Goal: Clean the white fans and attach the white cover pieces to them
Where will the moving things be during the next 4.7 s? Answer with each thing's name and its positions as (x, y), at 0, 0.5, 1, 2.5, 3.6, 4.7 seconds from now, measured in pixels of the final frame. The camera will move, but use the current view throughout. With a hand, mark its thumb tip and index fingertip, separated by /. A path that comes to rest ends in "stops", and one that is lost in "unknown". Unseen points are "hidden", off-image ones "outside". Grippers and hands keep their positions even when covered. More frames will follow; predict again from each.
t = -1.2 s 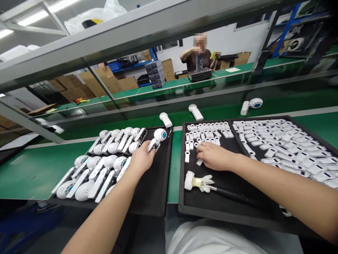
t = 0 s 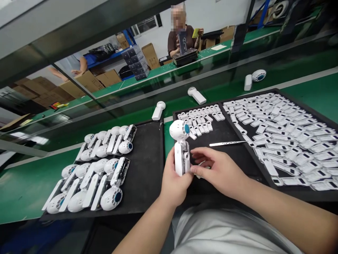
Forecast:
padded mallet with black handle: hidden hidden hidden (203, 169) hidden (195, 161)
white handheld fan: (181, 147) (159, 149) (159, 149) (163, 101) stops
white handheld fan: (116, 186) (116, 186) (116, 186) (120, 184) (189, 145) (162, 146)
white cover piece: (191, 159) (164, 155) (165, 160) hidden hidden hidden
white cover piece: hidden hidden hidden (192, 149) (198, 163) (168, 153)
left hand: (195, 170)/(182, 147) (175, 164)/(168, 148) (177, 175)/(171, 153) (120, 198)/(112, 186) (205, 176)/(188, 142) (183, 170)/(174, 144)

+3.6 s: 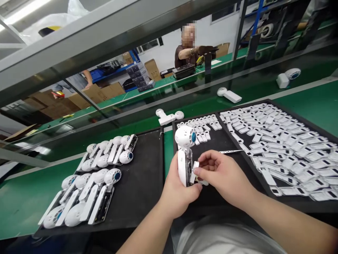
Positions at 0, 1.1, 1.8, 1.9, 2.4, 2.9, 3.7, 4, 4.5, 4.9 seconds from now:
padded mallet with black handle: hidden (192, 170) (215, 158) (225, 156) (199, 161) (212, 155) (209, 170) stops
white handheld fan: (185, 154) (168, 152) (170, 146) (173, 147) (182, 148) (172, 153) (158, 135) (191, 110) stops
white handheld fan: (128, 151) (128, 151) (128, 151) (128, 151) (128, 151) (128, 151) (128, 151) (129, 143) (122, 153) (141, 167)
white cover piece: (195, 171) (166, 162) (168, 158) (170, 159) (178, 161) (167, 162) (157, 143) hidden hidden hidden
left hand: (202, 185)/(185, 151) (179, 178)/(172, 153) (174, 159)/(168, 150) (178, 162)/(172, 153) (190, 172)/(180, 157) (178, 170)/(176, 158) (157, 138)/(160, 136) (139, 141)/(130, 134) (121, 152)/(107, 140) (143, 176)/(142, 174)
right hand: (195, 171)/(197, 164) (205, 188)/(209, 200) (229, 176)/(238, 187) (235, 177)/(238, 187) (217, 181)/(219, 190) (226, 169)/(234, 175) (223, 179)/(229, 182) (223, 167)/(225, 167) (189, 155)/(177, 157) (188, 153)/(183, 154)

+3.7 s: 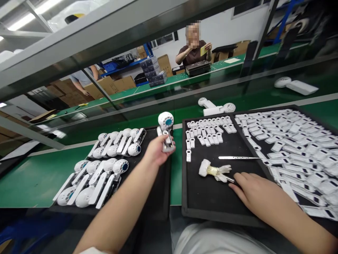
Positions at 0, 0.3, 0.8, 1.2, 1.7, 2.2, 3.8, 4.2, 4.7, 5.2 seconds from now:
white handheld fan: (166, 131) (203, 109) stops
white handheld fan: (137, 143) (139, 136) (132, 144) (148, 160) (193, 150) (199, 150) (194, 152) (174, 134) (152, 111) (152, 111)
white handheld fan: (112, 182) (112, 182) (112, 182) (112, 182) (112, 182) (112, 182) (112, 182) (112, 182) (121, 176) (128, 172)
white cover piece: (189, 155) (189, 155) (192, 158) (193, 152) (201, 166) (205, 166) (195, 168) (173, 139) hidden hidden
white cover piece: hidden hidden hidden hidden hidden hidden hidden hidden (220, 136) (220, 146)
left hand: (167, 134)/(171, 132) (149, 135)/(140, 127) (132, 143)/(119, 130) (151, 170)/(149, 167) (210, 182)/(190, 148) (215, 178)/(197, 147) (206, 184)/(197, 160) (176, 143)/(169, 131) unknown
right hand: (234, 185)/(240, 189) (236, 173)/(238, 172) (199, 155)/(185, 155) (199, 153)/(193, 153) (202, 167)/(202, 160) (204, 166)/(204, 159) (224, 184)/(228, 197) (229, 181)/(235, 190) (231, 142)/(219, 137) (226, 147)/(220, 145)

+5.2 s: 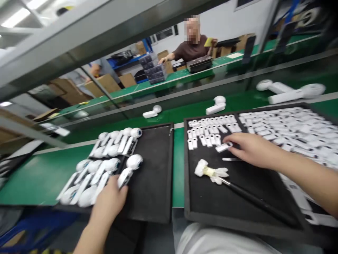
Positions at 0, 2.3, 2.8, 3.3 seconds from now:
padded mallet with black handle: (217, 175) hidden hidden (219, 186)
white handheld fan: (128, 172) (189, 157) (190, 152) (184, 153)
white cover piece: (223, 147) (192, 175) (193, 167) (187, 163)
left hand: (127, 186)/(123, 181) (202, 188)/(191, 164) (198, 187)/(189, 160) (173, 160)/(185, 159)

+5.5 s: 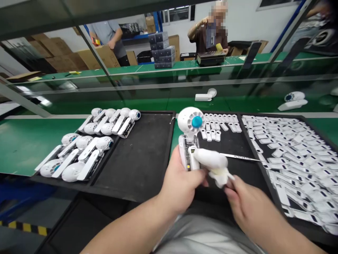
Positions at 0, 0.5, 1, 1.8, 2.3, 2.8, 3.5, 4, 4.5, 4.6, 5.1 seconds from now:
padded mallet with black handle: (219, 172) (216, 176) (213, 180) (217, 168) (217, 168) (217, 168) (217, 168) (217, 168) (215, 170) (214, 171) (221, 165)
white handheld fan: (190, 140) (197, 140) (189, 143) (162, 102) stops
white handheld fan: (95, 157) (95, 157) (95, 157) (95, 157) (96, 148) (90, 139) (235, 150) (218, 146) (211, 139) (207, 149) (181, 133)
white cover piece: hidden hidden hidden hidden (231, 139) (231, 140) (217, 168) (197, 161) (201, 155) (198, 160) (178, 140)
left hand: (205, 171)/(194, 154) (207, 176)/(196, 156) (183, 163)/(188, 150) (164, 104)/(155, 97) (103, 153)/(91, 150) (98, 150)/(92, 148) (217, 184)/(203, 147) (206, 174)/(195, 149) (209, 170)/(199, 145) (207, 172)/(200, 149) (182, 149)/(178, 136)

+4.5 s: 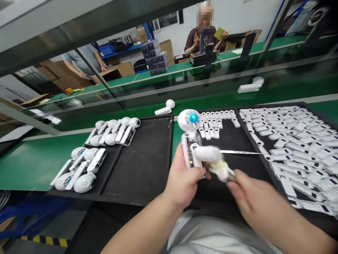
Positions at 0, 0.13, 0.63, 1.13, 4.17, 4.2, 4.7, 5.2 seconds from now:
padded mallet with black handle: (215, 169) (214, 170) (222, 163) (211, 165) (213, 176) (212, 178) (210, 158) hidden
white handheld fan: (192, 141) (190, 151) (172, 137) (179, 102) stops
white handheld fan: (130, 131) (130, 131) (130, 131) (129, 128) (185, 136) (183, 137) (160, 113) (180, 122)
white cover piece: (196, 155) (194, 160) (175, 143) hidden hidden hidden hidden hidden
white cover piece: hidden hidden hidden (214, 132) (187, 149) (185, 151) (162, 120) (182, 135)
left hand: (204, 169)/(194, 146) (202, 172)/(196, 150) (179, 151)/(175, 139) (137, 119)/(124, 112) (174, 149)/(185, 146) (176, 149)/(185, 147) (168, 125)/(165, 121) (166, 129)/(182, 133)

